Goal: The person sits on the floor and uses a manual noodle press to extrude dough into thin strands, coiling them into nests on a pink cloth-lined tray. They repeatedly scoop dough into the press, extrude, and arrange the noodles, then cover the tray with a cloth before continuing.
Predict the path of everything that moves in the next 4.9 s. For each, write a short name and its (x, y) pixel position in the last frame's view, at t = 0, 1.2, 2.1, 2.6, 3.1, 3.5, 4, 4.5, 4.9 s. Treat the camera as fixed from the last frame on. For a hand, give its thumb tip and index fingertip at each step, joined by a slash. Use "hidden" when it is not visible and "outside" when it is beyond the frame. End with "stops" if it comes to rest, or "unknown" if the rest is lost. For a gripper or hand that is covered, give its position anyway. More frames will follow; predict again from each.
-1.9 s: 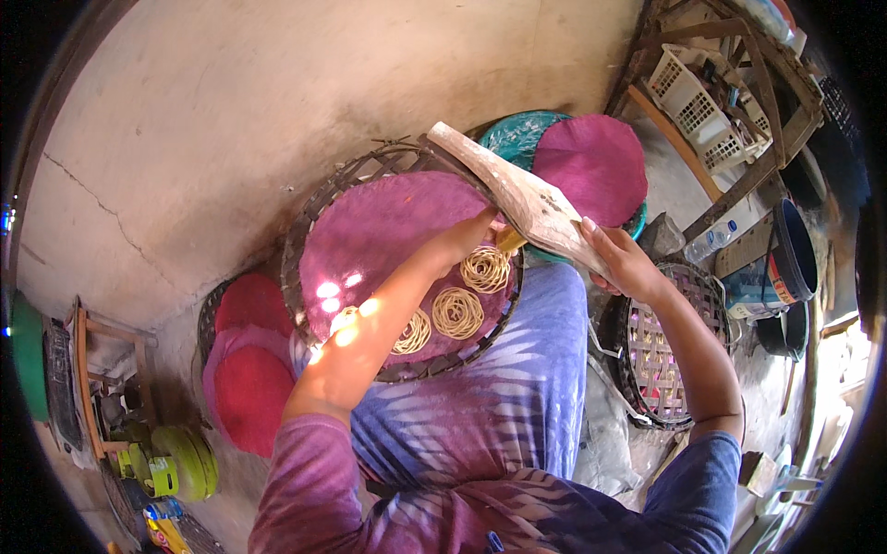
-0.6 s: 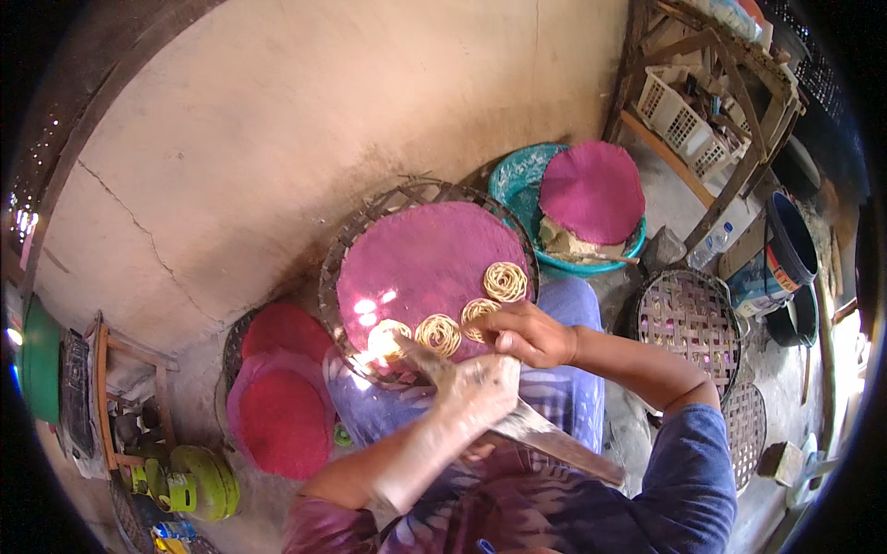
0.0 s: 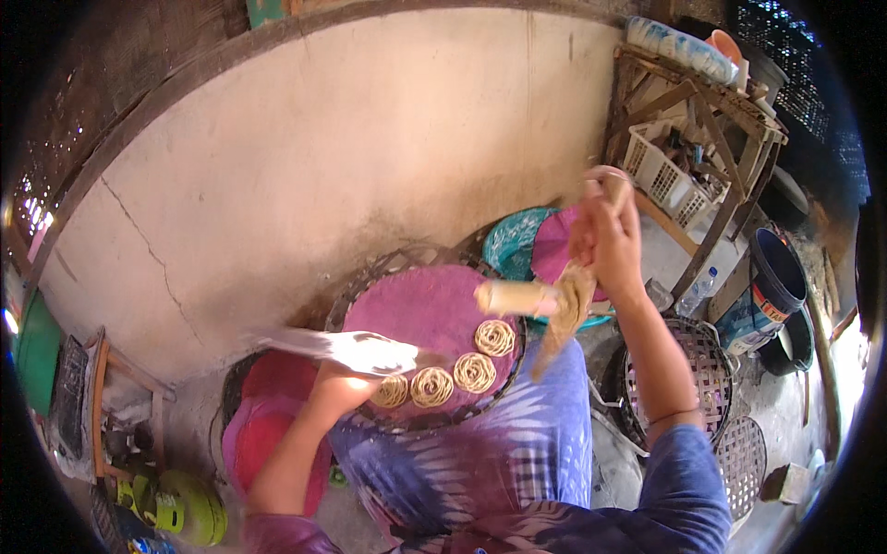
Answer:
wooden noodle press base with brass cylinder: (363, 353) (328, 241) (402, 308) (368, 323) (339, 334) (302, 319) (339, 331) (324, 300) (325, 302)
pale wooden press plunger: (561, 298) (389, 282) (315, 310) (281, 356) (262, 391) (318, 385) (274, 398) (330, 370) (328, 369)
narrow dough spatula: hidden (544, 298) (548, 308) (452, 289) (416, 325) (411, 295) (429, 333) (418, 309) (484, 266)
left hand: (390, 364)/(387, 340) (351, 243)/(349, 230) (405, 303)/(398, 286) (390, 333)/(371, 294) (354, 338)/(336, 324) (329, 313)/(307, 291) (362, 330)/(343, 309) (341, 295)/(331, 276) (339, 294)/(322, 280)
right hand: (590, 185)/(588, 172) (554, 300)/(552, 294) (606, 305)/(579, 299) (527, 284)/(494, 271) (510, 334)/(468, 314) (515, 318)/(461, 295) (504, 335)/(461, 315) (458, 348)/(437, 318) (521, 316)/(511, 307)

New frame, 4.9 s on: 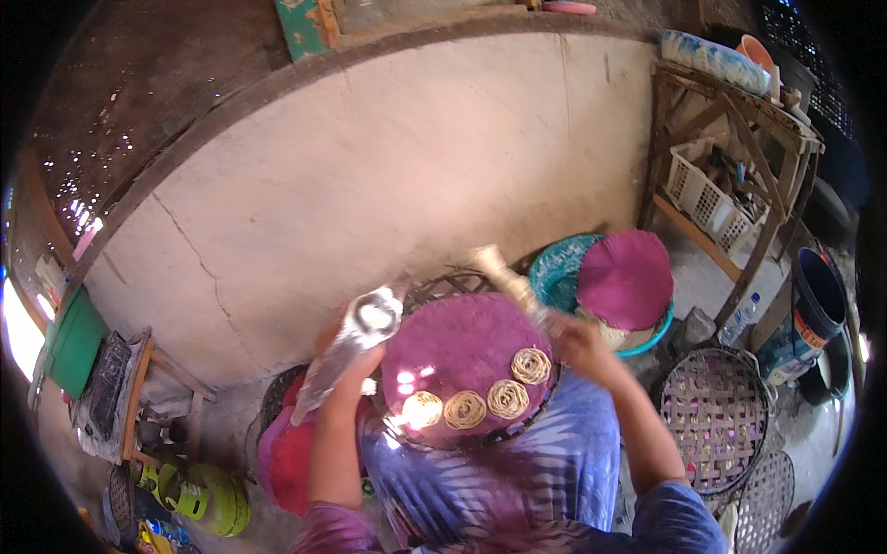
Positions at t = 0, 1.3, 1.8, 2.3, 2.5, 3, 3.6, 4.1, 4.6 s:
wooden noodle press base with brass cylinder: (367, 324) (275, 441) (276, 440) (252, 438) (269, 414) (418, 404) (439, 406) (405, 348) (400, 341)
pale wooden press plunger: (366, 386) (355, 478) (355, 477) (345, 479) (406, 481) (508, 350) (449, 364) (412, 318) (395, 317)
narrow dough spatula: (524, 295) (619, 346) stops
left hand: (381, 317)/(365, 303) (296, 452)/(284, 438) (301, 451)/(285, 433) (264, 454)/(260, 440) (287, 437)/(294, 430) (443, 411)/(436, 387) (450, 422)/(452, 380) (311, 309)/(329, 297) (297, 311)/(309, 305)

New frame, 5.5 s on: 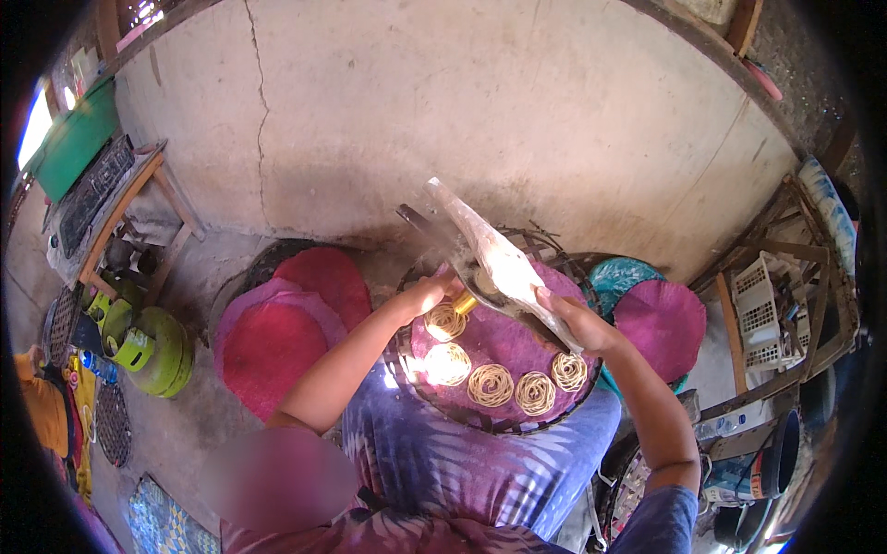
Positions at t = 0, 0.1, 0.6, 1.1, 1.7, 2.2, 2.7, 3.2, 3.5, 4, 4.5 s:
wooden noodle press base with brass cylinder: (482, 287) (484, 286) (509, 281) (509, 311) (501, 305) (530, 312) (538, 303) (544, 318) (553, 322) (548, 316) (571, 327)
pale wooden press plunger: (503, 263) (503, 264) (539, 264) (532, 287) (519, 281) (552, 297) (562, 294) (574, 303) (569, 304) (565, 296) (591, 314)
left hand: (453, 265)/(463, 294) (454, 266)/(461, 293) (437, 308)/(434, 281) (422, 200)/(458, 209) (413, 192)/(438, 204) (474, 234)/(492, 242) (491, 303)/(496, 307) (460, 192)/(512, 199) (475, 208)/(508, 221) (475, 198)/(503, 214) (544, 253)/(558, 273)
right hand: (541, 290)/(525, 317) (542, 289)/(525, 315) (571, 302)/(549, 326) (568, 305)/(546, 340) (559, 305)/(548, 345) (587, 325)/(569, 353) (594, 327)/(572, 347) (618, 334)/(590, 367) (603, 320)/(592, 369) (603, 321)/(592, 363) (624, 339)/(602, 364)

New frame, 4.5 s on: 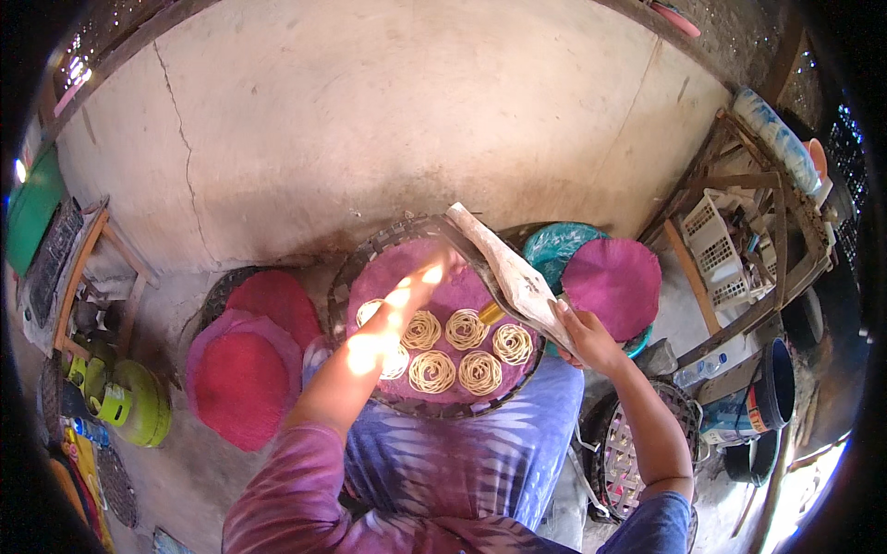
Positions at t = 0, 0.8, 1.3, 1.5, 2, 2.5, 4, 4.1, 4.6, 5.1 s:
wooden noodle press base with brass cylinder: (503, 301) (523, 286) (530, 284) (522, 276) (532, 285) (544, 278) (476, 461) (466, 451) (385, 337) (318, 175)
pale wooden press plunger: (521, 284) (548, 278) (541, 265) (534, 259) (546, 268) (561, 267) (451, 444) (422, 449) (602, 362) (418, 232)
narrow dough spatula: hidden hidden (596, 350) (596, 350) (596, 350) (596, 350) (596, 350) (596, 350) (580, 327) (564, 304)
left hand: (462, 233)/(484, 250) (478, 296)/(474, 260) (441, 191)/(473, 200) (438, 184)/(460, 198) (456, 188)/(470, 204) (517, 237)/(523, 266) (475, 455)/(496, 428) (471, 439)/(493, 414) (409, 363)/(416, 338) (350, 188)/(347, 168)
right hand: (560, 302)/(546, 331) (584, 303)/(564, 326) (572, 268)/(573, 313) (571, 265)/(576, 315) (580, 273)/(580, 313) (594, 279)/(584, 303) (495, 404)/(480, 380) (442, 472)/(409, 425) (661, 272)/(676, 245) (564, 311)/(569, 303)

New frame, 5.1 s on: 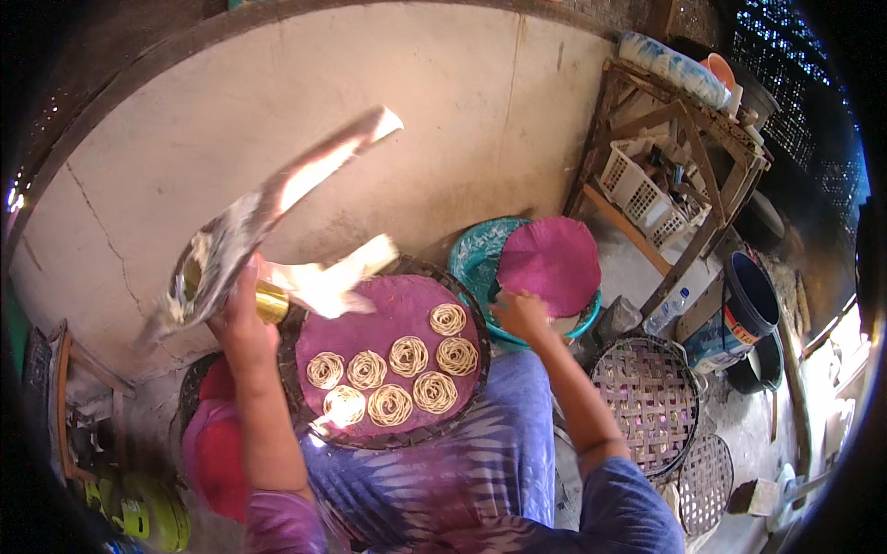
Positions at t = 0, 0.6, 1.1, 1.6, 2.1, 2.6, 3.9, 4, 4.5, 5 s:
wooden noodle press base with brass cylinder: (222, 263) (281, 245) (276, 264) (370, 305) (346, 331) (286, 285) (303, 359) (347, 385) (382, 420) (317, 321)
pale wooden press plunger: (322, 287) (333, 289) (325, 298) (281, 312) (238, 359) (232, 382) (471, 388) (489, 355) (376, 386) (333, 285)
narrow dough spatula: (499, 302) (522, 304) (531, 327) (495, 309) (390, 353) (347, 343) (547, 333) stops
left hand: (251, 267)/(245, 248) (316, 253)/(304, 233) (314, 275)/(297, 241) (386, 314)/(374, 285) (345, 329)/(329, 299) (305, 288)/(292, 268) (328, 361)/(324, 342) (359, 393)/(349, 370) (409, 442)/(412, 399) (203, 259)/(230, 253)
right hand: (503, 307)/(506, 299) (541, 311)/(544, 313) (553, 328)/(547, 323) (550, 315)/(526, 312) (458, 359)/(418, 335) (408, 366)/(381, 333) (510, 371)/(460, 413) (515, 362)/(472, 372) (419, 435)/(405, 364) (378, 277)/(379, 322)

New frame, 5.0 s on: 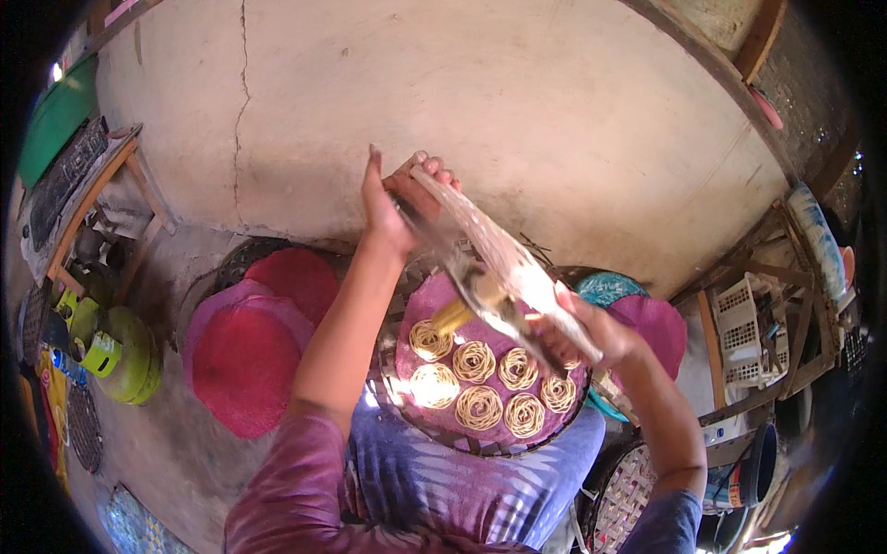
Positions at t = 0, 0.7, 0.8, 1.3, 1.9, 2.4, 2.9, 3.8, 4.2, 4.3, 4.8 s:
wooden noodle press base with brass cylinder: (475, 295) (466, 263) (458, 261) (488, 272) (502, 263) (528, 278) (503, 286) (534, 295) (547, 287) (554, 287) (555, 302)
pale wooden press plunger: (516, 270) (482, 234) (473, 235) (506, 251) (526, 248) (563, 266) (523, 268) (556, 283) (570, 277) (576, 278) (581, 287)
left hand: (373, 151)/(414, 166) (369, 150)/(385, 160) (363, 149)/(381, 160) (418, 173)/(446, 194) (458, 252)/(455, 255) (434, 158)/(473, 158) (423, 170)/(464, 160) (499, 241)/(500, 249) (506, 288)/(499, 284) (501, 306)/(495, 285) (474, 157)/(512, 179)
right hand: (561, 288)/(524, 325) (519, 255)/(519, 273) (517, 253)/(506, 265) (545, 267)/(527, 294) (559, 274)/(535, 296) (602, 299)/(568, 327) (565, 285)/(546, 306) (591, 308)/(567, 335) (598, 310)/(572, 325) (604, 312)/(578, 323) (619, 307)/(592, 344)

